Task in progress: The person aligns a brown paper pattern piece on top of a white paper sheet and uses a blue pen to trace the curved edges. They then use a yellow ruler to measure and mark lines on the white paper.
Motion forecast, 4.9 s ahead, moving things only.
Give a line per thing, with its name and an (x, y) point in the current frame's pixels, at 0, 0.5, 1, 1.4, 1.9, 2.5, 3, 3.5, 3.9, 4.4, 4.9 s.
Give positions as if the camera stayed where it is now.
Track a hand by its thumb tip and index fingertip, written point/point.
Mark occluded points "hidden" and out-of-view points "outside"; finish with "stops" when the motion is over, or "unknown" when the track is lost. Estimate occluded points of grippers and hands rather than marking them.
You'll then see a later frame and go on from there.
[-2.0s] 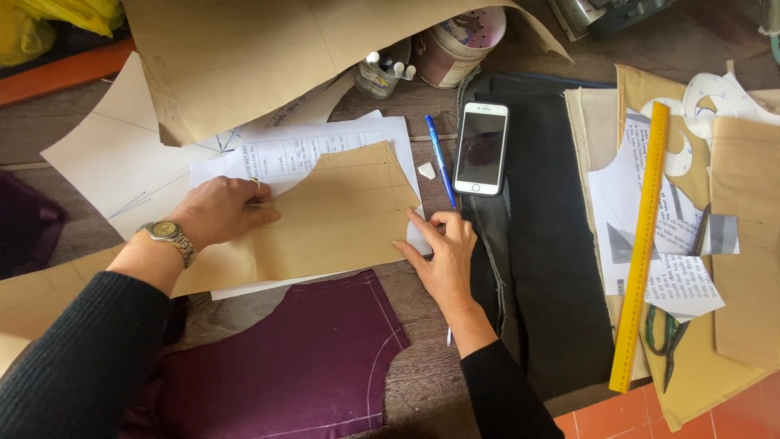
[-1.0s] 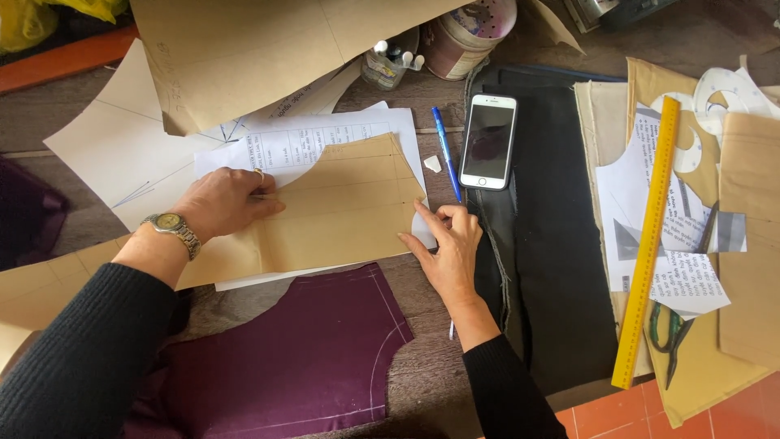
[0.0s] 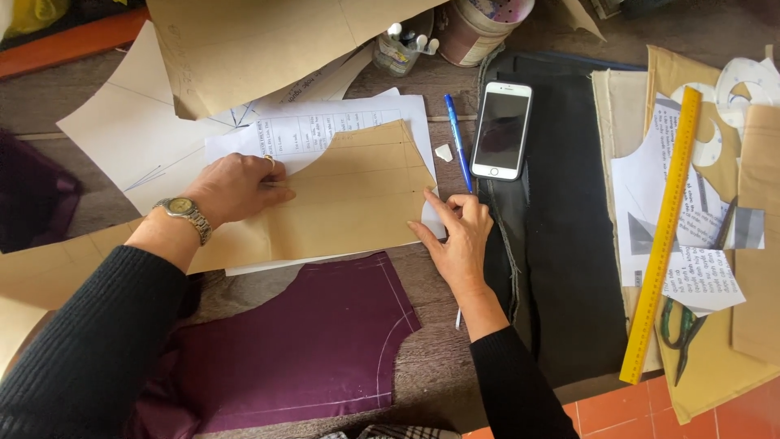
left hand: (291, 194)/(276, 185) (291, 195)/(278, 185) (292, 196)/(280, 184) (291, 196)/(279, 184) (291, 195)/(279, 184) (293, 194)/(279, 184) (292, 195)/(277, 187) (292, 196)/(278, 183) (292, 198)/(283, 167) (332, 219)/(335, 206) (370, 244)/(382, 176)

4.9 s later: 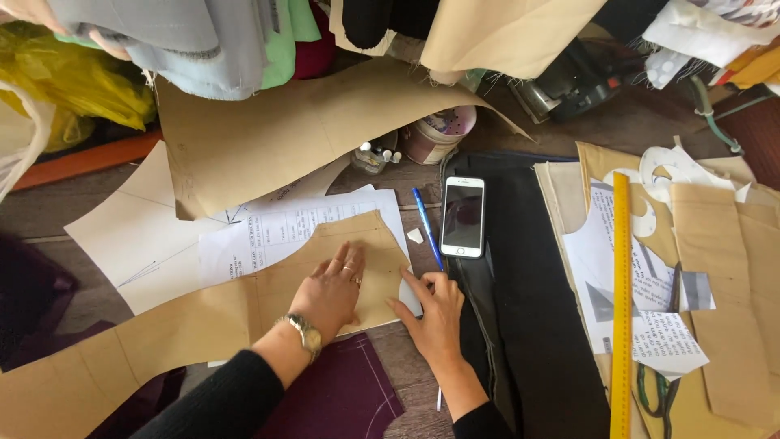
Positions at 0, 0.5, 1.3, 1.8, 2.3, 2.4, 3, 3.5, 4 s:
blue ballpoint pen: (428, 228) (428, 228) (426, 208) (395, 181) (358, 193) (356, 194) (349, 194) (346, 196) (359, 193)
left hand: (353, 326)/(362, 261) (352, 316)/(388, 241) (355, 275)/(390, 243) (362, 271)/(391, 241) (365, 266)/(391, 241) stops
right hand: (391, 302)/(402, 272) (402, 287)/(409, 267) (421, 218)/(427, 199) (390, 185)/(383, 177) (348, 195)/(351, 193) (346, 195)/(348, 194) (340, 197)/(340, 195) (338, 198)/(338, 196) (349, 196)/(350, 195)

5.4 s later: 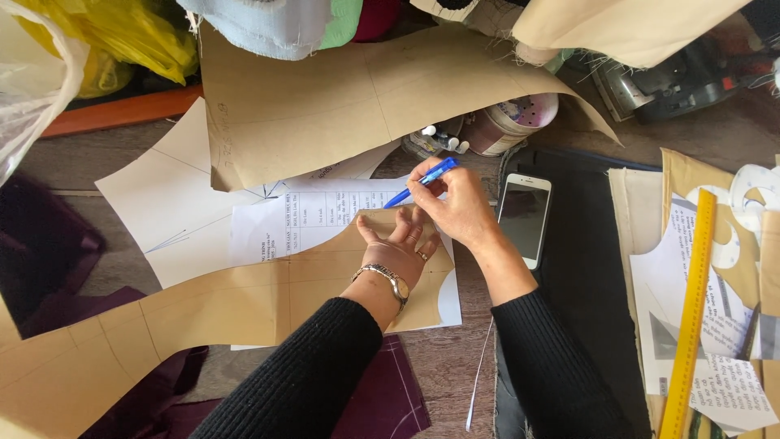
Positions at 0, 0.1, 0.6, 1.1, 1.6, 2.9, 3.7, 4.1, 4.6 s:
blue ballpoint pen: (420, 183) (419, 183) (418, 182) (445, 178) (448, 179) (455, 178) (461, 178) (476, 181) (477, 217)
right hand: (407, 188)/(408, 184) (406, 188)/(407, 184) (406, 187)/(407, 185) (430, 183)/(433, 182) (435, 182)/(437, 181) (441, 183)/(443, 183) (446, 183)/(449, 181) (463, 183)/(460, 181) (467, 216)/(463, 209)

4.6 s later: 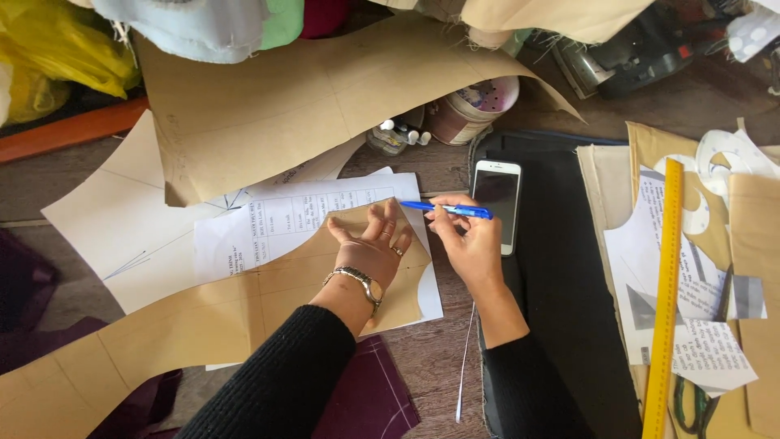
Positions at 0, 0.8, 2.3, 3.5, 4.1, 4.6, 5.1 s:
blue ballpoint pen: (446, 209) (440, 200) (451, 216) (473, 249) (479, 259) (496, 268) (450, 301)
left hand: (372, 267)/(411, 234) (368, 273)/(412, 233) (365, 276)/(414, 235) (355, 325)/(421, 261) (358, 321)/(424, 264) (359, 325)/(425, 265) (368, 318)/(426, 266)
right hand: (435, 208)/(431, 201) (428, 205)/(423, 196) (436, 219)/(434, 212) (456, 251)/(455, 248) (460, 263)/(456, 259) (474, 265)/(463, 260) (415, 309)/(431, 292)

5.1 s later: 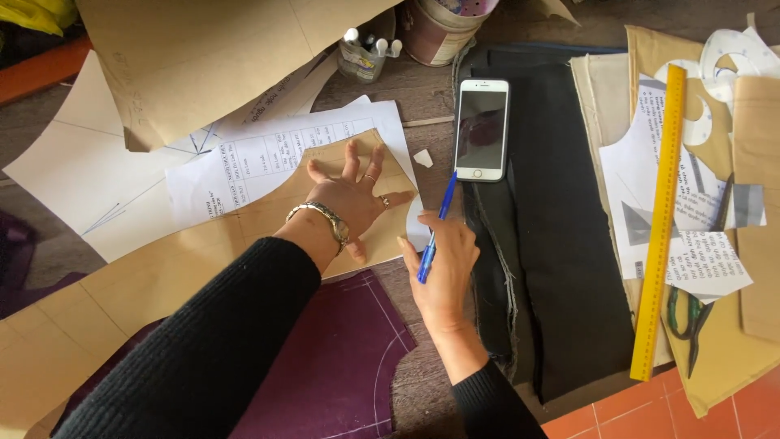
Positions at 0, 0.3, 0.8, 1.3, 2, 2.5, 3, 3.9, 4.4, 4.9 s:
blue ballpoint pen: (438, 228) (436, 229) (478, 219) (455, 229) (453, 231) (457, 245) (458, 249) (455, 215) (455, 204) (455, 192)
left hand: (357, 254)/(412, 197) (397, 231)/(408, 192) (402, 246)/(407, 191) stops
right hand: (403, 240)/(417, 220) (402, 241)/(417, 221) (461, 220)/(446, 206) (440, 229)/(431, 220) (437, 230)/(428, 222) (441, 244)/(430, 240) (443, 250)/(432, 246) (439, 218)/(431, 214) (440, 210)/(432, 207) (443, 197)/(434, 194)

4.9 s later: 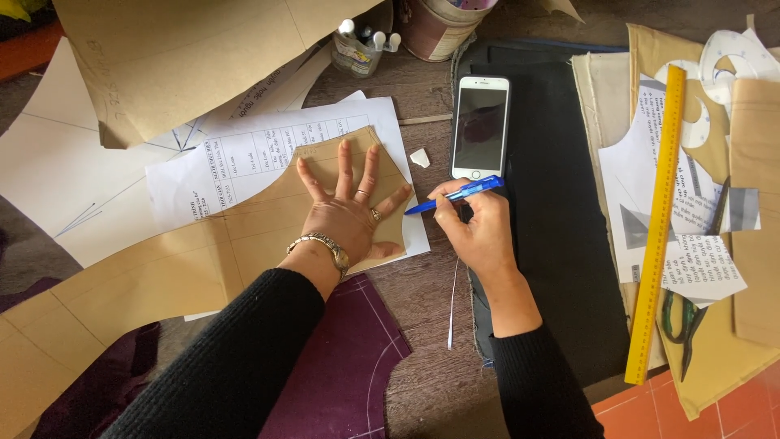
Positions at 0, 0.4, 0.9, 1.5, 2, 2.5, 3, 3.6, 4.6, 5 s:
blue ballpoint pen: (453, 196) (459, 189) (468, 185) (455, 200) (462, 188) (471, 184) (464, 190) (469, 185) (464, 191) (456, 205)
right hand: (441, 201)/(431, 198) (445, 192)/(434, 188) (453, 189)/(443, 187) (441, 203)/(431, 199) (450, 192)/(440, 189) (456, 188)/(447, 184) (450, 192)/(441, 191) (455, 189)/(446, 185) (450, 194)/(441, 190) (442, 208)/(432, 205)

